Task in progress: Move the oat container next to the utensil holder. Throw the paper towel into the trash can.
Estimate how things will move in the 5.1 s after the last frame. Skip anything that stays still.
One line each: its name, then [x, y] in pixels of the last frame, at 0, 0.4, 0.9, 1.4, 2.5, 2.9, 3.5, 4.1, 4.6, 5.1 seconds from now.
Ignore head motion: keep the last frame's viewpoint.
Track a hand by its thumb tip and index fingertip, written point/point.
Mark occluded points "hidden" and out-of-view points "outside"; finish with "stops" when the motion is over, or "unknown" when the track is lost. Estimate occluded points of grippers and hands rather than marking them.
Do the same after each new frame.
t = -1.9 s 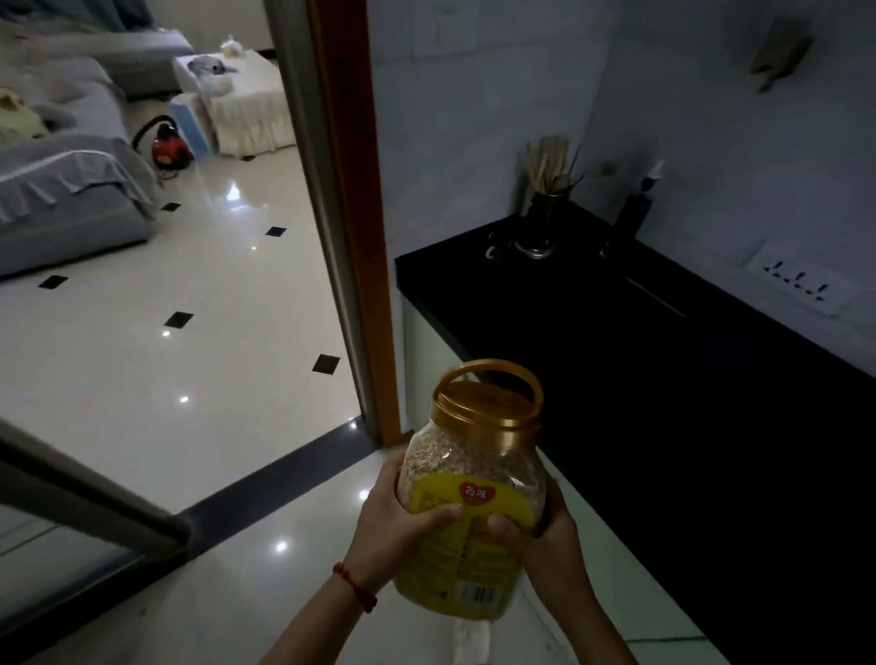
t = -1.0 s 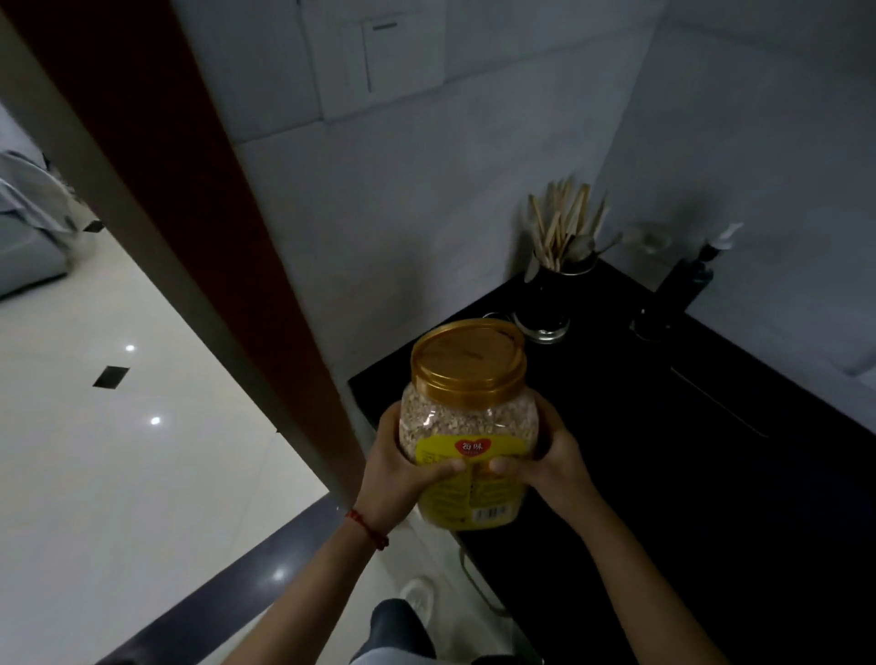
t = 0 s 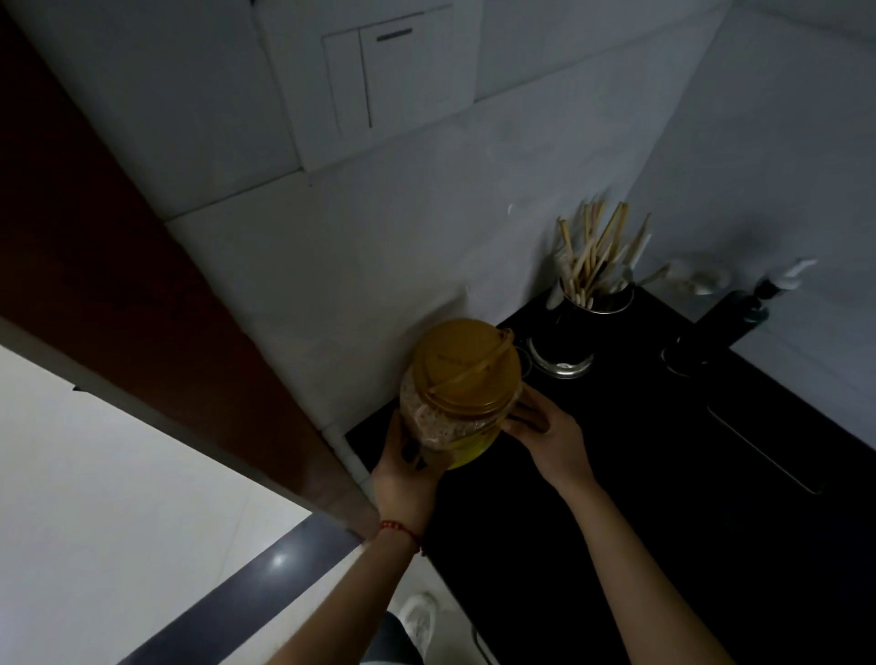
left hand: [449, 450]/[404, 403] [454, 450]/[407, 408] [477, 492]/[475, 483] outside outside unknown
right hand: [501, 426]/[512, 384] [504, 420]/[514, 384] [572, 500]/[573, 482] outside unknown

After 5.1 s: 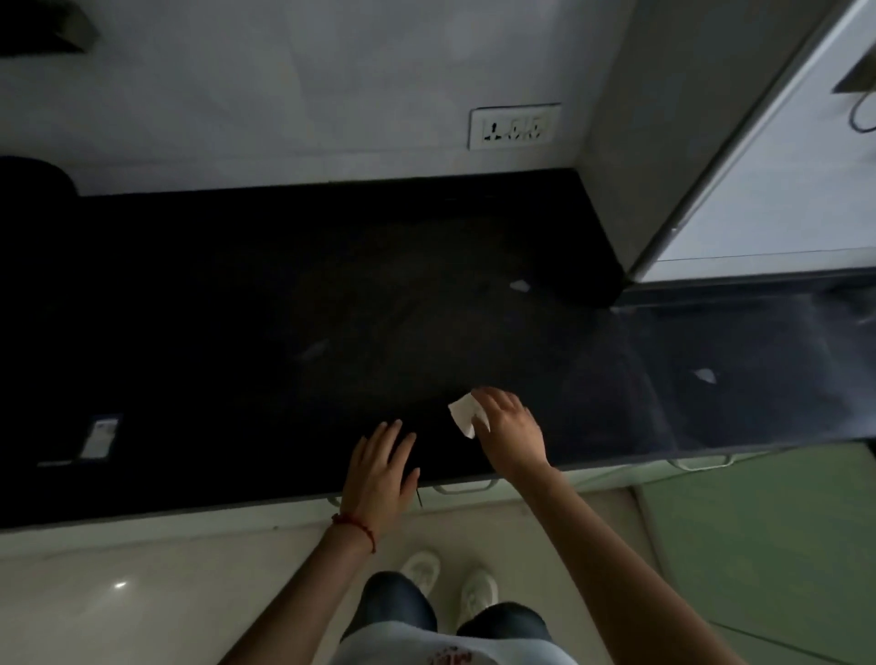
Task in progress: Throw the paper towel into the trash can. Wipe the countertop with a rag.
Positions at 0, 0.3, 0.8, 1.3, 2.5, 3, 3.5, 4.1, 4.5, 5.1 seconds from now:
crumpled white paper towel: [469, 413] [473, 417] [603, 527] outside outside outside outside outside outside hidden
left hand: [415, 470]/[410, 450] [415, 472]/[411, 453] [486, 486]/[495, 463] outside outside unknown
right hand: [478, 417]/[475, 387] [485, 449]/[481, 424] [618, 540]/[620, 537] outside unknown

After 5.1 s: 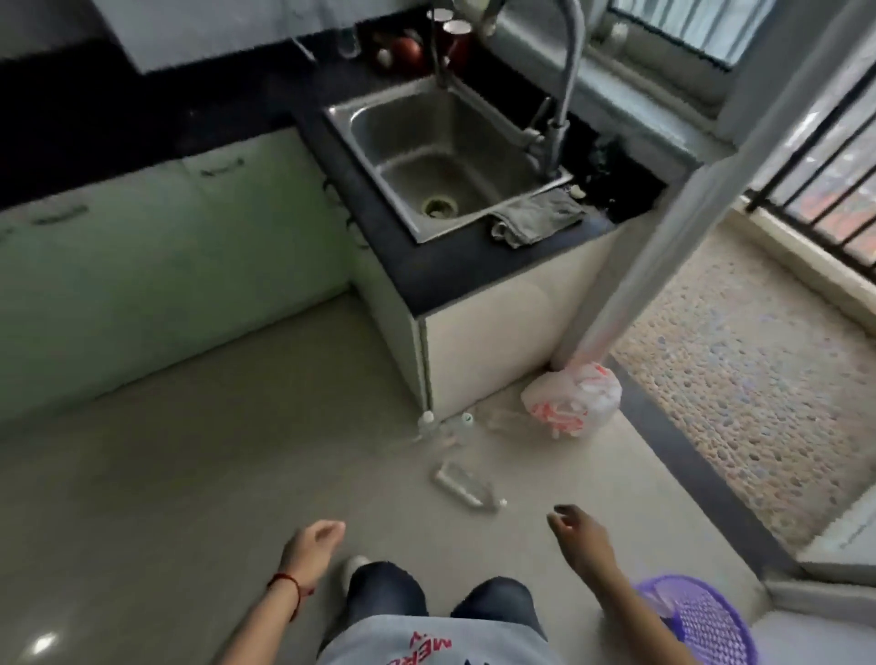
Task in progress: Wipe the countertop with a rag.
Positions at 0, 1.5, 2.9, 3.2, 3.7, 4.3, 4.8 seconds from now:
left hand: [346, 523]/[347, 535] outside outside outside outside outside outside
right hand: [550, 516]/[553, 510] outside outside outside outside outside outside

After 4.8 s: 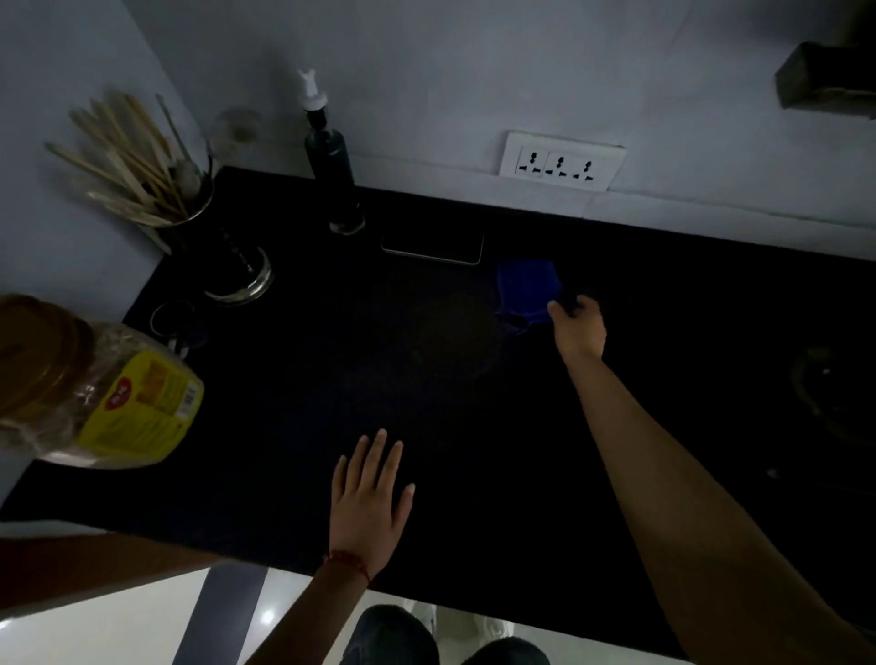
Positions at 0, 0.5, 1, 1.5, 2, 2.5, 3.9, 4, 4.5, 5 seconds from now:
blue rag: [528, 291] [547, 331] [814, 659] outside outside outside outside outside outside outside
left hand: [406, 473]/[396, 451] [407, 471]/[397, 450] [528, 542]/[510, 502] outside outside outside outside outside outside outside
right hand: [550, 299]/[582, 293] [556, 326]/[583, 325] outside/[807, 664] outside outside outside outside outside outside outside

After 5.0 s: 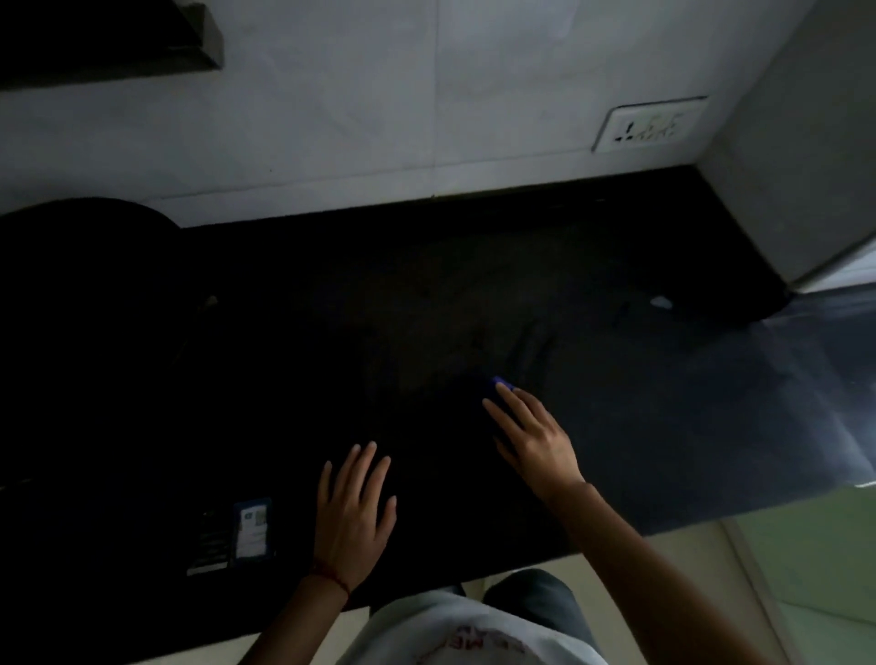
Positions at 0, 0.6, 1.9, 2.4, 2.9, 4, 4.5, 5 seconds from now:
blue rag: [498, 398] [698, 348] [614, 312] [659, 346] outside [844, 384] [816, 433] [511, 628]
left hand: [391, 486]/[385, 468] [625, 461]/[613, 427] [644, 455]/[629, 422] [645, 452]/[634, 425] [805, 441]/[787, 410] [801, 450]/[788, 418] [740, 514]/[704, 485] outside
right hand: [496, 444]/[488, 401] [695, 371]/[705, 337] [625, 346]/[613, 314] [669, 383]/[663, 351] outside [847, 418]/[844, 389] [820, 470]/[818, 435] [545, 650]/[517, 619]

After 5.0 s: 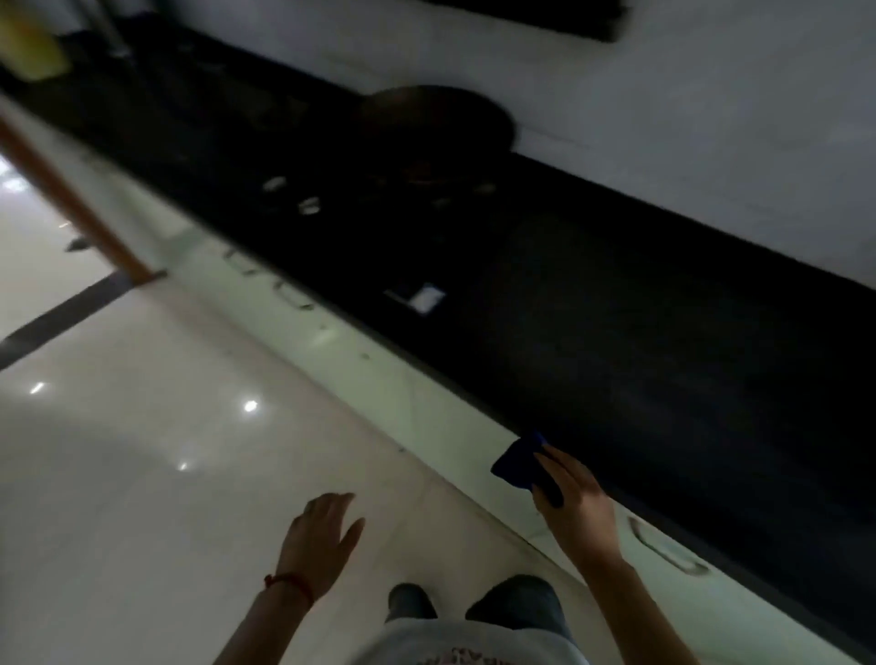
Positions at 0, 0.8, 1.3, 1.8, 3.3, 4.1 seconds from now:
blue rag: [527, 466] [250, 377] [133, 330] [99, 270] [82, 131] [139, 78]
left hand: [371, 509]/[352, 488] [145, 569]/[149, 580] [35, 498]/[44, 508] outside [29, 108]/[43, 111] [98, 92]/[117, 102]
right hand: [536, 503]/[536, 462] [243, 380]/[236, 376] [118, 328]/[140, 334] [98, 268]/[99, 268] [75, 132]/[93, 126] [136, 84]/[147, 74]

